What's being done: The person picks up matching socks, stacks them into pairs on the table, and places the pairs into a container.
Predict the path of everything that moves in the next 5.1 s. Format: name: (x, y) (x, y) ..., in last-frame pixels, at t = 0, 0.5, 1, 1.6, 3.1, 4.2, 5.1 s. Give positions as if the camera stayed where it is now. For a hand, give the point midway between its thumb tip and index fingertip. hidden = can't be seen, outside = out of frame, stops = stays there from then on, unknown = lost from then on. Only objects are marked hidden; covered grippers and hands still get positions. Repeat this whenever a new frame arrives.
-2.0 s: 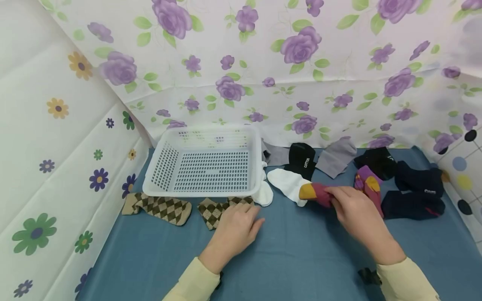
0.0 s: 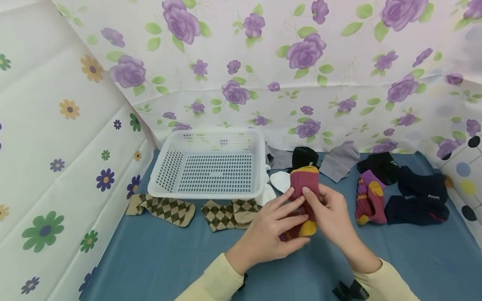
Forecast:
maroon sock with purple cuff and yellow toe: (304, 196) (304, 200) (323, 215) (313, 229) (307, 232) stops
left hand: (301, 221) (301, 219) (276, 227) (261, 221) (250, 212) (259, 224) (255, 224)
right hand: (298, 189) (307, 186) (345, 183) (346, 209) (336, 220) (329, 228) (350, 201)

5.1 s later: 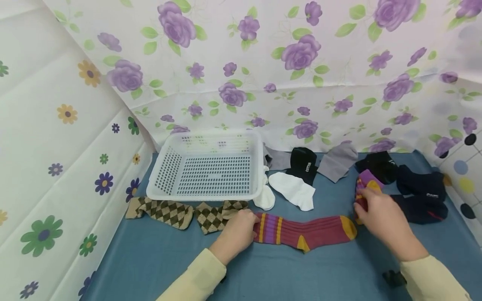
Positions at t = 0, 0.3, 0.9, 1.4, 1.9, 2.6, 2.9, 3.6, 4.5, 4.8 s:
maroon sock with purple cuff and yellow toe: (368, 187) (365, 189) (363, 188) (331, 182) (288, 191) (294, 211) (294, 198) (296, 194) (292, 201) (292, 198)
left hand: (254, 225) (250, 222) (248, 221) (268, 208) (280, 188) (268, 188) (249, 181) (235, 173) (237, 186) (233, 184)
right hand: (348, 201) (353, 202) (357, 199) (330, 185) (290, 203) (306, 186) (335, 169) (337, 186) (330, 203) (334, 196)

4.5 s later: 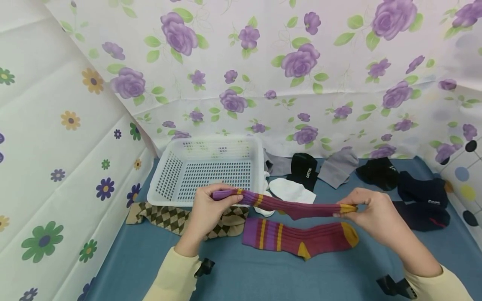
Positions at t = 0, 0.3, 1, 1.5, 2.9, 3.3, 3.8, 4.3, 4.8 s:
maroon sock with purple cuff and yellow toe: (292, 208) (291, 205) (303, 222) (306, 238) stops
left hand: (237, 192) (234, 190) (245, 203) (251, 219) (248, 217) (252, 223) (252, 227) (250, 227) (248, 223)
right hand: (331, 210) (335, 203) (348, 209) (345, 229) (343, 219) (330, 225) (331, 231) stops

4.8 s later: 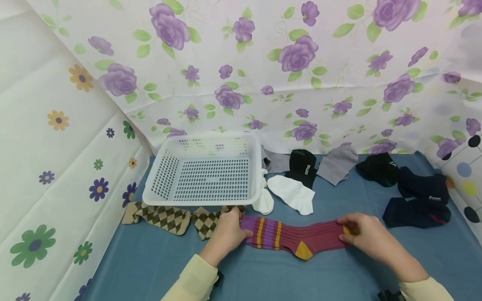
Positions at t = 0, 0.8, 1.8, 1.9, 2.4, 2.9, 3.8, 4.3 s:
maroon sock with purple cuff and yellow toe: (303, 237) (303, 238) (303, 239) (303, 238) (303, 239) (300, 234) (246, 181) (212, 170)
left hand: (245, 222) (248, 222) (249, 227) (249, 226) (250, 225) (243, 228) (194, 165) (164, 155)
right hand: (332, 227) (337, 225) (338, 226) (338, 228) (342, 234) (338, 225) (292, 176) (252, 164)

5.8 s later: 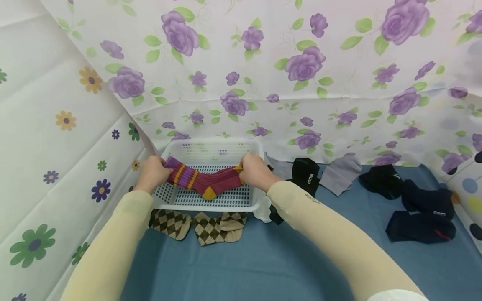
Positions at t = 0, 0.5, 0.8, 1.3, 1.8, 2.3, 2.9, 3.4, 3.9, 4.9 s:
navy COTTON sock with red stripe: (420, 227) (420, 227) (420, 227) (420, 227) (420, 227) (420, 227) (420, 227) (420, 227) (420, 227) (377, 227)
left hand: (169, 167) (172, 168) (172, 170) (170, 169) (181, 160) (208, 147) (241, 193) (254, 228) (258, 234) (259, 237)
right hand: (239, 173) (242, 175) (240, 176) (241, 172) (240, 166) (252, 151) (290, 182) (315, 207) (364, 211) (379, 224)

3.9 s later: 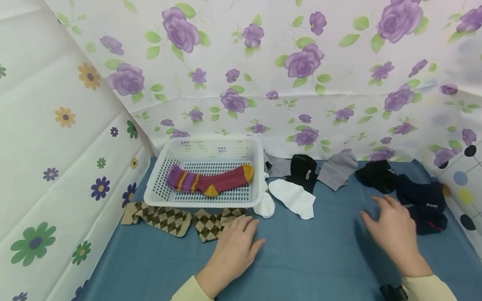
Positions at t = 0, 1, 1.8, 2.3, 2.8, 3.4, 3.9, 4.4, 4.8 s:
navy COTTON sock with red stripe: (426, 220) (375, 219) (324, 232) (309, 228) (299, 219) (305, 210) (307, 213) (307, 220) (308, 236)
left hand: (259, 229) (260, 232) (297, 230) (291, 207) (301, 207) (285, 220) (268, 215) (264, 215) (265, 225)
right hand: (361, 204) (375, 216) (323, 213) (310, 215) (292, 208) (311, 195) (329, 194) (336, 204) (325, 220)

